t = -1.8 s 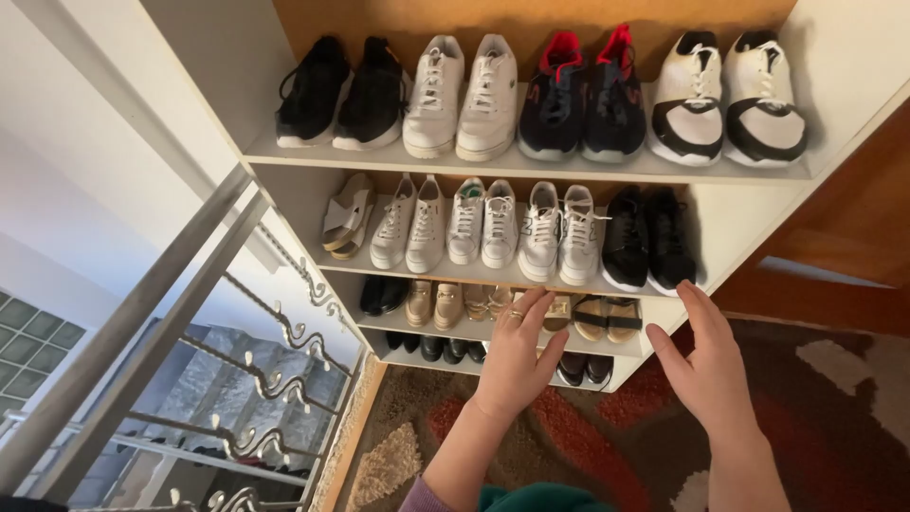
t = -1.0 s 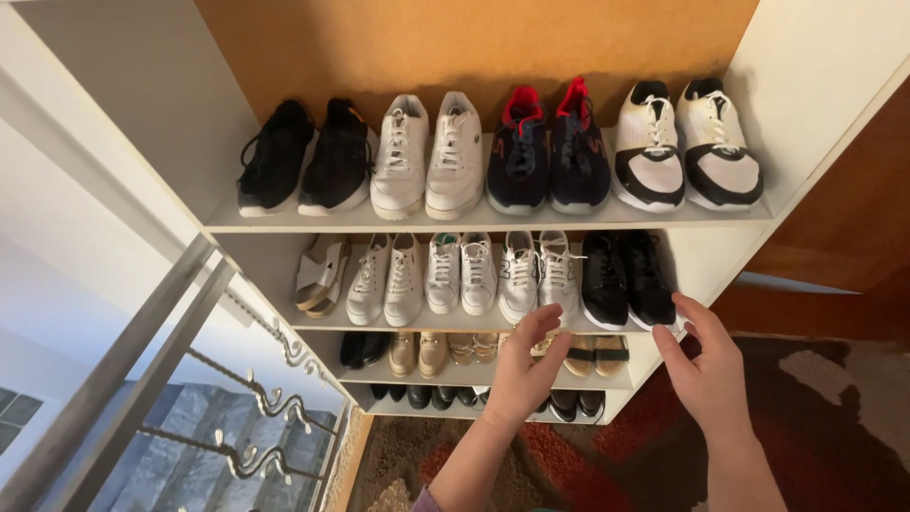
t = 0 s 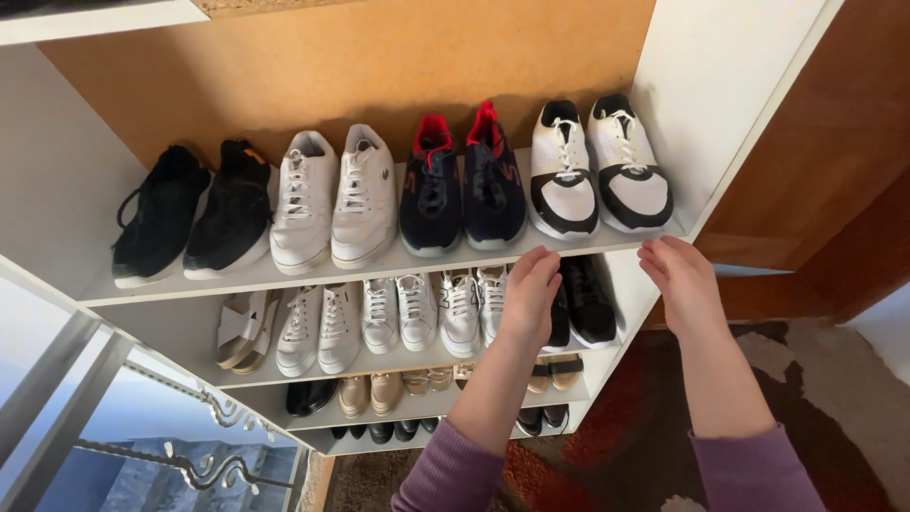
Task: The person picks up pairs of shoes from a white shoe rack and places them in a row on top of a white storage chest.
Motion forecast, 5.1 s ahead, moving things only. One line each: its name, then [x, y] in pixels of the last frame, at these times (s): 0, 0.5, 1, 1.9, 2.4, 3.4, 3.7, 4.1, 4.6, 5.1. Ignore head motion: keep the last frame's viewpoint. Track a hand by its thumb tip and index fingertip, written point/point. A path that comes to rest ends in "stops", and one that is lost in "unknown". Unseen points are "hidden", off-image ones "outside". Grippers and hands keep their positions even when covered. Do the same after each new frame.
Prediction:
black and white sneaker: [562, 171] [567, 168] [567, 167] [576, 180] [559, 261] outside outside outside hidden hidden
black and white sneaker: [627, 165] [633, 162] [634, 160] [647, 177] [648, 268] outside outside outside hidden hidden
left hand: [554, 255]/[540, 252] [566, 218]/[554, 229] [584, 202]/[556, 221] [586, 236]/[558, 243] [557, 352]/[544, 330] outside outside outside outside unknown
right hand: [660, 241]/[665, 240] [667, 209]/[657, 213] [657, 194]/[651, 206] [675, 227]/[668, 230] [671, 354]/[660, 325] outside outside outside unknown

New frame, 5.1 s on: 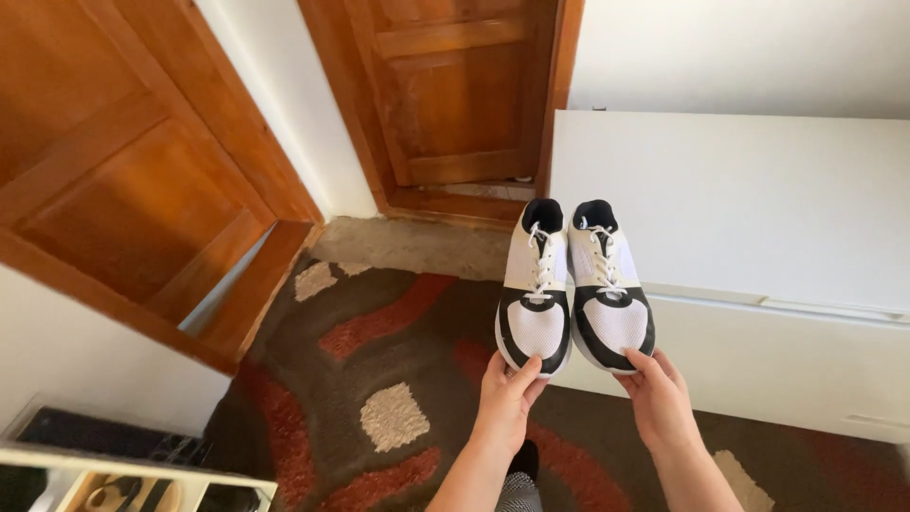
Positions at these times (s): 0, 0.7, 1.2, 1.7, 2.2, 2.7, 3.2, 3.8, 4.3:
black and white sneaker: [535, 287] [559, 145] [576, 118] [589, 112] [586, 106] [588, 81] hidden hidden hidden
black and white sneaker: [609, 286] [610, 164] [620, 128] [626, 114] [607, 123] [607, 123] [607, 123] hidden hidden
left hand: [538, 357]/[527, 336] [557, 198]/[548, 199] [579, 156]/[562, 164] [589, 153]/[570, 156] [583, 159]/[558, 164] [542, 145]/[534, 147] [450, 221]/[444, 217] [316, 442]/[304, 430] outside
right hand: [630, 349]/[622, 341] [622, 205]/[616, 208] [623, 156]/[626, 164] [624, 142]/[631, 151] [617, 149]/[612, 158] [575, 143]/[568, 152] [489, 178]/[473, 183] [371, 326]/[354, 336] [256, 465]/[236, 488]

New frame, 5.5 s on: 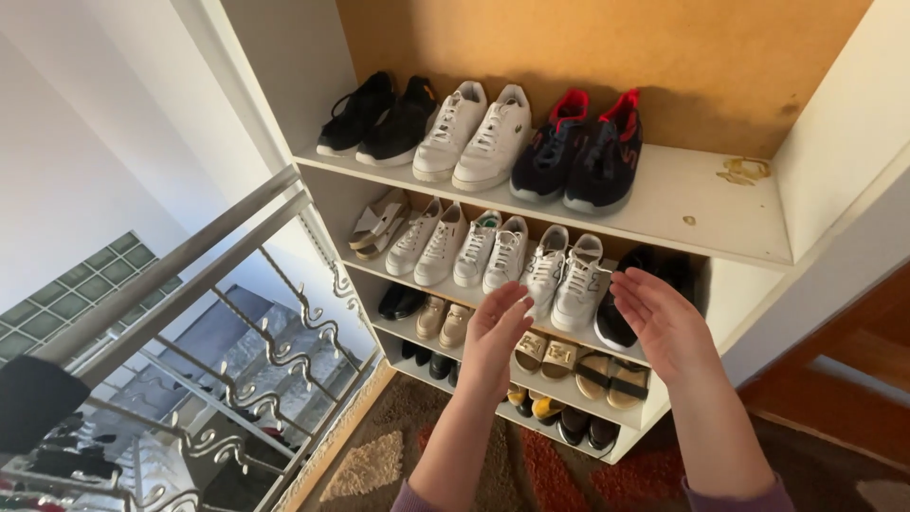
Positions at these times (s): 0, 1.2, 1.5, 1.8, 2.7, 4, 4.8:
navy sneaker with red lining: [550, 146] [551, 139] [553, 142] [557, 156] [746, 352] hidden hidden
navy sneaker with red lining: [606, 155] [614, 153] [616, 156] [613, 171] [861, 454] hidden hidden
left hand: [522, 306]/[516, 283] [532, 175]/[526, 190] [537, 182]/[537, 188] [535, 198]/[535, 201] [651, 400]/[671, 389] unknown
right hand: [645, 289]/[630, 271] [602, 195]/[602, 204] [600, 193]/[602, 204] [604, 216]/[599, 221] outside unknown

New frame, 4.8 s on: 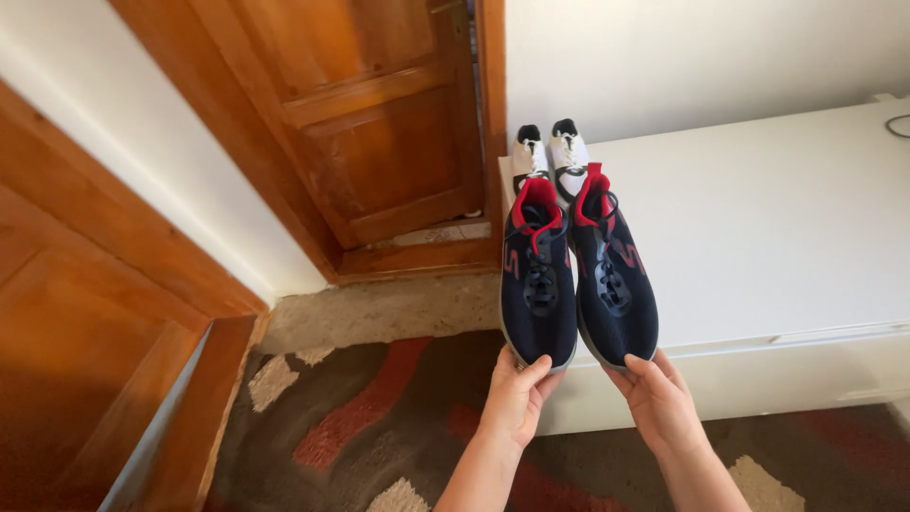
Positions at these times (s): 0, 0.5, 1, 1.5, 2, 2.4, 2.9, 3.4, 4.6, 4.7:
navy sneaker with red lining: [537, 276] [589, 232] [615, 182] [610, 175] [607, 178] [613, 179] [613, 179] [613, 179] hidden hidden
navy sneaker with red lining: [613, 272] [659, 210] [679, 144] [667, 138] [658, 150] [657, 153] [657, 153] hidden hidden hidden
left hand: [548, 357]/[536, 334] [602, 282]/[591, 271] [638, 206]/[618, 206] [639, 192]/[609, 198] [638, 199]/[600, 211] [624, 206]/[609, 205] [573, 225]/[550, 224] [506, 360]/[457, 358] outside outside
right hand: [631, 356]/[620, 335] [669, 286]/[663, 278] [687, 203]/[684, 197] [674, 190]/[671, 186] [666, 200]/[665, 207] [653, 198]/[644, 201] [600, 211]/[582, 206] [537, 311]/[511, 276] outside outside

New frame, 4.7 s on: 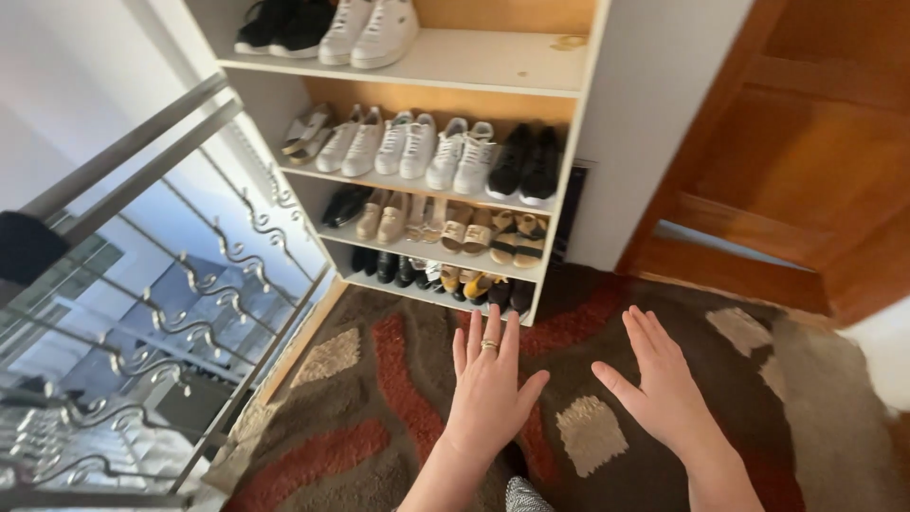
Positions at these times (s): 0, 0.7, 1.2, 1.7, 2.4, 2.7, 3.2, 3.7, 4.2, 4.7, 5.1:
white leather sneaker: [344, 30] [344, 30] [344, 30] [344, 30] [344, 30] [344, 30] [346, 22] [349, 29] [356, 37] [395, 71] [433, 130]
white leather sneaker: [384, 31] [384, 31] [384, 31] [384, 31] [384, 31] [384, 31] [386, 27] [382, 34] [403, 60] [432, 96] [473, 174]
left hand: [545, 372]/[513, 314] [469, 238]/[439, 205] [406, 196]/[382, 180] [306, 137]/[304, 132] [293, 66]/[302, 78] [306, 38]/[317, 62] [328, 30]/[337, 58] [329, 42]/[336, 66] [324, 56]/[344, 69] [355, 93]/[377, 101] [382, 154]/[411, 159]
right hand: [597, 365]/[626, 314] [514, 211]/[530, 174] [449, 176]/[459, 147] [374, 121]/[381, 108] [384, 69]/[391, 77] [382, 54]/[384, 68] [378, 41]/[382, 49] [375, 49]/[381, 55] [382, 90]/[399, 88] [398, 129]/[428, 127] [432, 216]/[457, 213]

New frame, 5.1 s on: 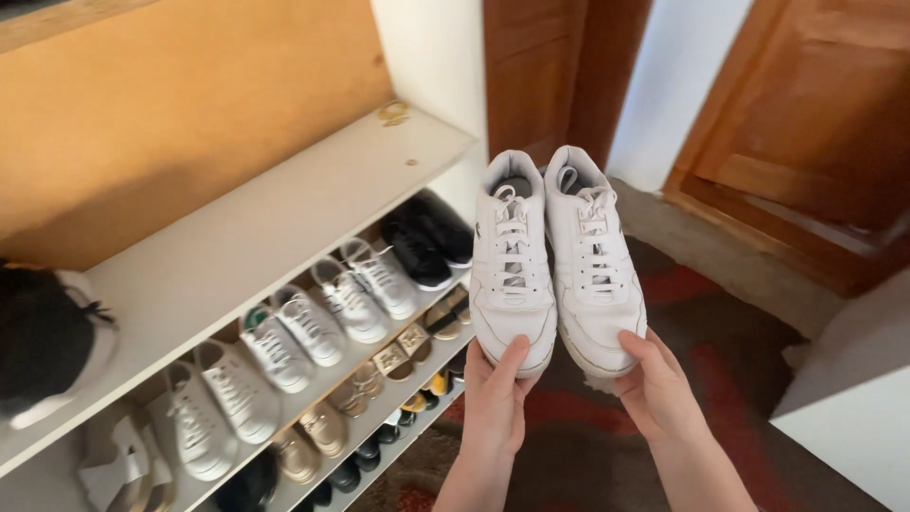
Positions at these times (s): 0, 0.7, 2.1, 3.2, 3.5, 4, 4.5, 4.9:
white leather sneaker: [512, 263] [876, 300] outside outside outside outside outside outside
white leather sneaker: [593, 262] outside outside outside outside outside outside outside
left hand: [521, 336]/[502, 314] [876, 379]/[812, 348] outside outside outside outside outside outside
right hand: [624, 332]/[605, 309] outside outside outside outside outside outside outside

